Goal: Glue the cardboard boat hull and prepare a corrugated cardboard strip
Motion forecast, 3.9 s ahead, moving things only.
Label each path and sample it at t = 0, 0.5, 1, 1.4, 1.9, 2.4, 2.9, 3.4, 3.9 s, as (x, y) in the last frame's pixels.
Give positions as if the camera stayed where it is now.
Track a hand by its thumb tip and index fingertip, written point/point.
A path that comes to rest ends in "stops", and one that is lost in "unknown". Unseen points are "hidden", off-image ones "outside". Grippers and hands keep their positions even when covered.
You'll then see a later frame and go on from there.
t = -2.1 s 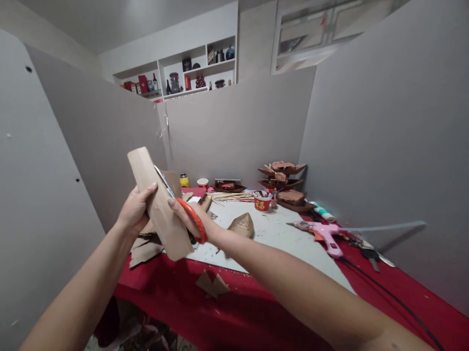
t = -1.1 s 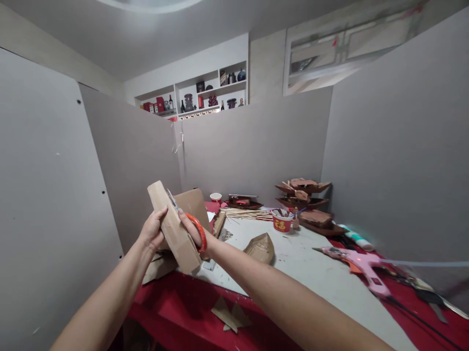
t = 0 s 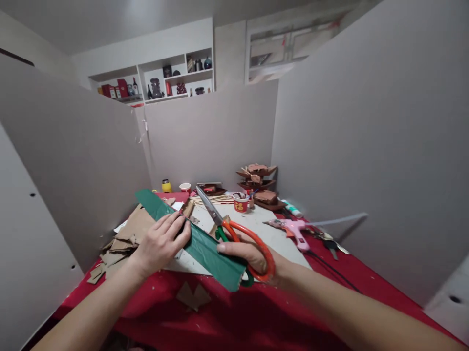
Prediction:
green and brown cardboard strip: (193, 240) (244, 234) (236, 231) (225, 229) (205, 217) (181, 210) (174, 209) stops
scissors with orange and green handles: (226, 228) (285, 228) (277, 233) (268, 245) (259, 233) (265, 254) (262, 261) (264, 261) (267, 265)
brown cardboard sheet: (139, 226) (147, 222) (155, 219) stops
left hand: (185, 239)/(194, 227) (174, 238)/(175, 225) (192, 229)/(190, 223) (240, 233)/(242, 236) (227, 228)/(223, 228) (201, 212)/(194, 213) (201, 215)/(194, 216) (202, 217)/(194, 217) (203, 220)/(196, 219)
right hand: (218, 247)/(218, 242) (267, 243)/(269, 242) (263, 244)/(264, 246) (251, 256)/(252, 262) (247, 240)/(252, 253) (262, 276)/(275, 267) (259, 286)/(272, 269) (261, 289)/(278, 273) (262, 291)/(282, 278)

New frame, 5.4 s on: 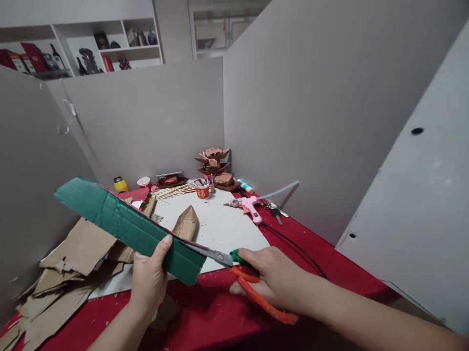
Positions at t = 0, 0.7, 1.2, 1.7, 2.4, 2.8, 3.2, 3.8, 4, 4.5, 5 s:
green and brown cardboard strip: (130, 229) (139, 232) (151, 236) (155, 241) (161, 247) (162, 252) (163, 254) (169, 255) (169, 258) (177, 263) (184, 269)
scissors with orange and green handles: (234, 264) (232, 269) (236, 272) (232, 270) (233, 273) (230, 270) (235, 268) (231, 271) (230, 274) (233, 271) (238, 272)
left hand: (171, 238)/(163, 238) (166, 236)/(161, 237) (177, 242)/(175, 239) (175, 241)/(173, 236) (176, 240)/(172, 236) (170, 238)/(167, 232) (172, 240)/(168, 233) (177, 243)/(171, 233) (177, 243)/(174, 239) (185, 248)/(177, 243) (186, 242)/(176, 236)
right hand: (230, 291)/(248, 276) (230, 296)/(249, 286) (234, 296)/(253, 291) (229, 288)/(245, 287) (228, 289)/(239, 287) (227, 292)/(238, 289) (233, 286)/(247, 281) (227, 287)/(242, 289) (227, 289)/(241, 293) (233, 286)/(248, 284) (237, 286)/(253, 287)

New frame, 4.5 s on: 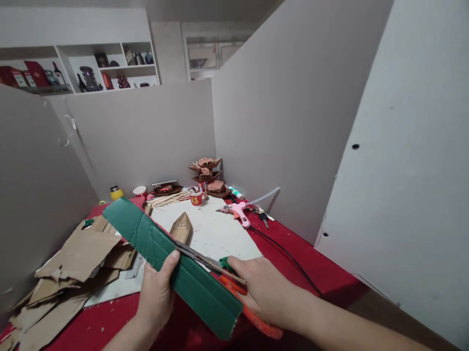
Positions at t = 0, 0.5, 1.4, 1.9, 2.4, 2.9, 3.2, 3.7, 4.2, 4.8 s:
green and brown cardboard strip: (170, 263) (177, 268) (185, 260) (178, 262) (182, 266) (185, 269) (189, 271) (190, 273) (195, 276) (180, 282)
scissors with orange and green handles: (222, 271) (226, 272) (231, 264) (231, 263) (225, 266) (228, 273) (226, 268) (225, 272) (221, 270) (210, 270)
left hand: (177, 249)/(171, 246) (178, 243)/(170, 239) (181, 233)/(173, 228) (176, 235)/(169, 232) (182, 240)/(176, 236) (183, 239)/(176, 235) (177, 232)/(172, 229) (176, 238)/(170, 229) (185, 242)/(184, 243) (167, 245)/(164, 238)
right hand: (221, 284)/(235, 282) (225, 284)/(240, 285) (231, 278)/(247, 282) (230, 277)/(241, 270) (226, 276)/(238, 277) (229, 284)/(241, 290) (226, 283)/(239, 283) (226, 283)/(241, 289) (221, 282)/(231, 286) (210, 280)/(219, 284)

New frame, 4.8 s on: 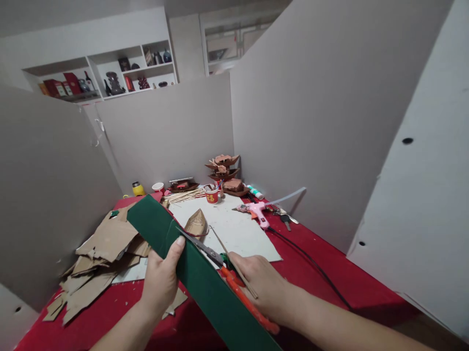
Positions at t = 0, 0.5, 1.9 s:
green and brown cardboard strip: (193, 271) (133, 316) hidden
scissors with orange and green handles: (223, 264) (159, 281) (135, 308)
left hand: (181, 236)/(179, 230) (120, 262)/(120, 258) unknown
right hand: (223, 273)/(231, 278) (147, 290)/(168, 315) (129, 310)/(135, 294)

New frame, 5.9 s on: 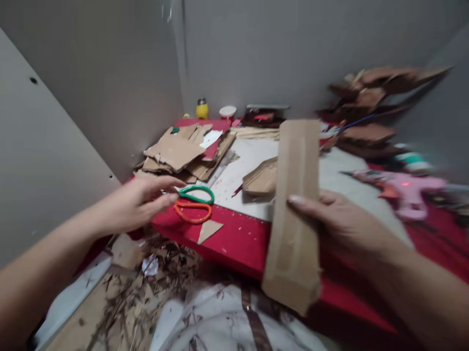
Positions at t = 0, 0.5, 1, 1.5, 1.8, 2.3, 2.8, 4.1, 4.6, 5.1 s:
green and brown cardboard strip: (296, 213) (298, 210) (290, 206) (297, 207) (291, 206) (291, 203) (303, 201) (294, 212) (279, 202) (236, 152)
left hand: (178, 201)/(187, 192) (309, 171)/(299, 187) (292, 185)/(295, 189) (302, 202)/(315, 197) (304, 197)/(317, 193) (309, 198)/(311, 198) (309, 197)/(327, 210) (313, 208)/(304, 228) (314, 193)/(315, 219) (233, 166)/(246, 136)
right hand: (281, 196)/(272, 205) (306, 192)/(274, 200) (310, 182)/(295, 199) (317, 169)/(300, 180) (304, 176)/(291, 180) (302, 178)/(297, 188) (321, 174)/(308, 192) (299, 194)/(296, 205) (307, 179)/(298, 192) unknown

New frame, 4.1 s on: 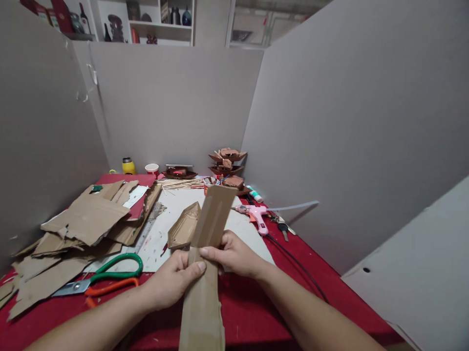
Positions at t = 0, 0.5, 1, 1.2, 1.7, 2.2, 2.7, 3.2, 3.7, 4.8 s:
green and brown cardboard strip: (203, 269) (189, 265) (141, 235) (138, 229) (160, 253) (197, 266) (197, 264) (199, 269) (198, 272) (194, 274)
left hand: (210, 263)/(214, 280) (206, 252)/(216, 271) (148, 239)/(156, 210) (142, 236)/(152, 206) (199, 248)/(199, 227) (204, 206)/(233, 226) (202, 216)/(229, 243) (200, 216)/(231, 264) (198, 217)/(228, 250) (200, 219)/(227, 268)
right hand: (202, 251)/(205, 259) (200, 240)/(202, 248) (230, 201)/(213, 235) (201, 216)/(203, 232) (227, 214)/(226, 232) (242, 203)/(237, 214) (222, 220)/(222, 224) (222, 225)/(222, 231) (224, 227)/(220, 231) (223, 234)/(220, 240)

